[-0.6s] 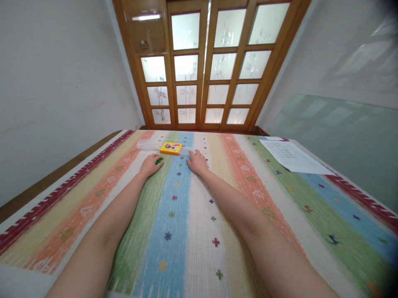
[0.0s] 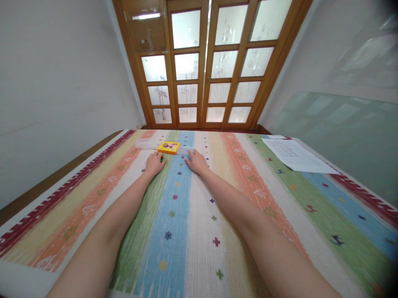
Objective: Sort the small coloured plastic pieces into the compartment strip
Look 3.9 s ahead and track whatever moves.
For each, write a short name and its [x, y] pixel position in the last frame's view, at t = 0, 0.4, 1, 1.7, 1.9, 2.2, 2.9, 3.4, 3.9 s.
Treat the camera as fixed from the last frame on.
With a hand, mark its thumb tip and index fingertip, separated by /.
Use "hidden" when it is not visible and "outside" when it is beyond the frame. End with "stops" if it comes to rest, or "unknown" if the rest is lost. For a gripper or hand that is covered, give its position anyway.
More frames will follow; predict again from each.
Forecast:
pile of small coloured plastic pieces: [162, 159] [158, 158] [157, 157] [158, 159] [158, 159] [158, 159] [150, 162] stops
left hand: [166, 160]/[163, 160] [161, 159]/[161, 159] [160, 159]/[159, 159] [162, 160]/[161, 159] [161, 160]/[160, 158] [162, 160]/[161, 159] [178, 167]/[179, 164] [187, 176]/[190, 170] [180, 170]/[180, 164]
right hand: [186, 159]/[189, 150] [187, 159]/[189, 151] [188, 159]/[189, 152] [188, 159]/[189, 151] [187, 159]/[189, 151] [188, 159]/[190, 150] [226, 191]/[221, 185] [229, 190]/[223, 186] [229, 190]/[223, 187]

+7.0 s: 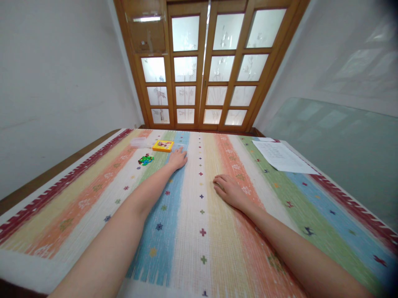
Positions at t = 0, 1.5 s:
left hand: [187, 158]/[186, 153] [184, 165]/[186, 161]

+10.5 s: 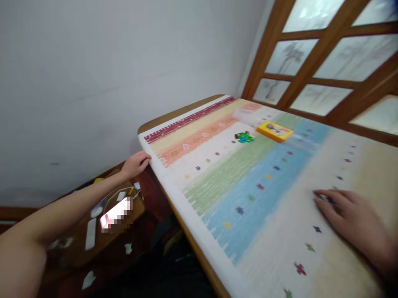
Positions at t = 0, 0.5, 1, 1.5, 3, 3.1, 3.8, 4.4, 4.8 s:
left hand: [149, 161]/[152, 161] [271, 189]/[278, 183] [348, 205]/[352, 188] [345, 204]/[347, 189] [338, 202]/[341, 187] [338, 202]/[341, 187] [336, 201]/[340, 187] [328, 206]/[338, 188] [330, 201]/[337, 187]

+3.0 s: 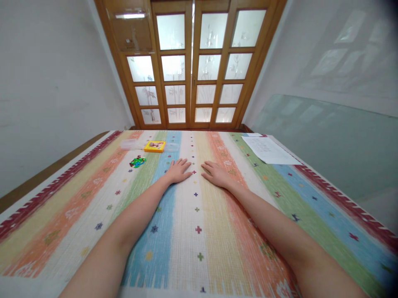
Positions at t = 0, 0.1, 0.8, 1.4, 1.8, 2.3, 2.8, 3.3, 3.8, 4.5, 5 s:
left hand: [193, 174]/[192, 164] [193, 173]/[191, 164] [192, 173]/[191, 164] [192, 179]/[191, 165] [190, 175]/[190, 165] [191, 178]/[191, 165] [191, 178]/[191, 165] [191, 178]/[193, 165] [190, 176]/[192, 163] [191, 182]/[191, 167] unknown
right hand: [203, 174]/[201, 167] [203, 174]/[201, 167] [203, 174]/[201, 167] [195, 182]/[195, 166] [196, 176]/[195, 165] [195, 180]/[195, 165] [195, 178]/[194, 165] [195, 179]/[193, 165] [195, 175]/[193, 162] [193, 182]/[192, 168] [193, 182]/[192, 168]

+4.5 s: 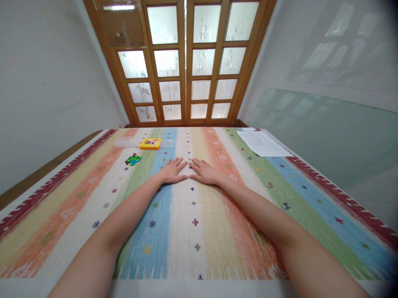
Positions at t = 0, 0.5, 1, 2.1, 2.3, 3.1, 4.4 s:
clear plastic compartment strip: [127, 142] [127, 142] [127, 142] [127, 142] [127, 142] [127, 142] [145, 141]
yellow box with picture label: [150, 143] [150, 143] [150, 143] [150, 143] [150, 143] [150, 143] [167, 143]
pile of small coloured plastic pieces: [133, 160] [133, 160] [133, 160] [154, 157] [165, 159] [188, 167] [185, 170]
right hand: [190, 177]/[188, 164] [190, 177]/[189, 164] [191, 175]/[188, 166] [195, 168]/[194, 169] [195, 168]/[194, 169] [198, 165]/[196, 167] [188, 151]/[187, 147]

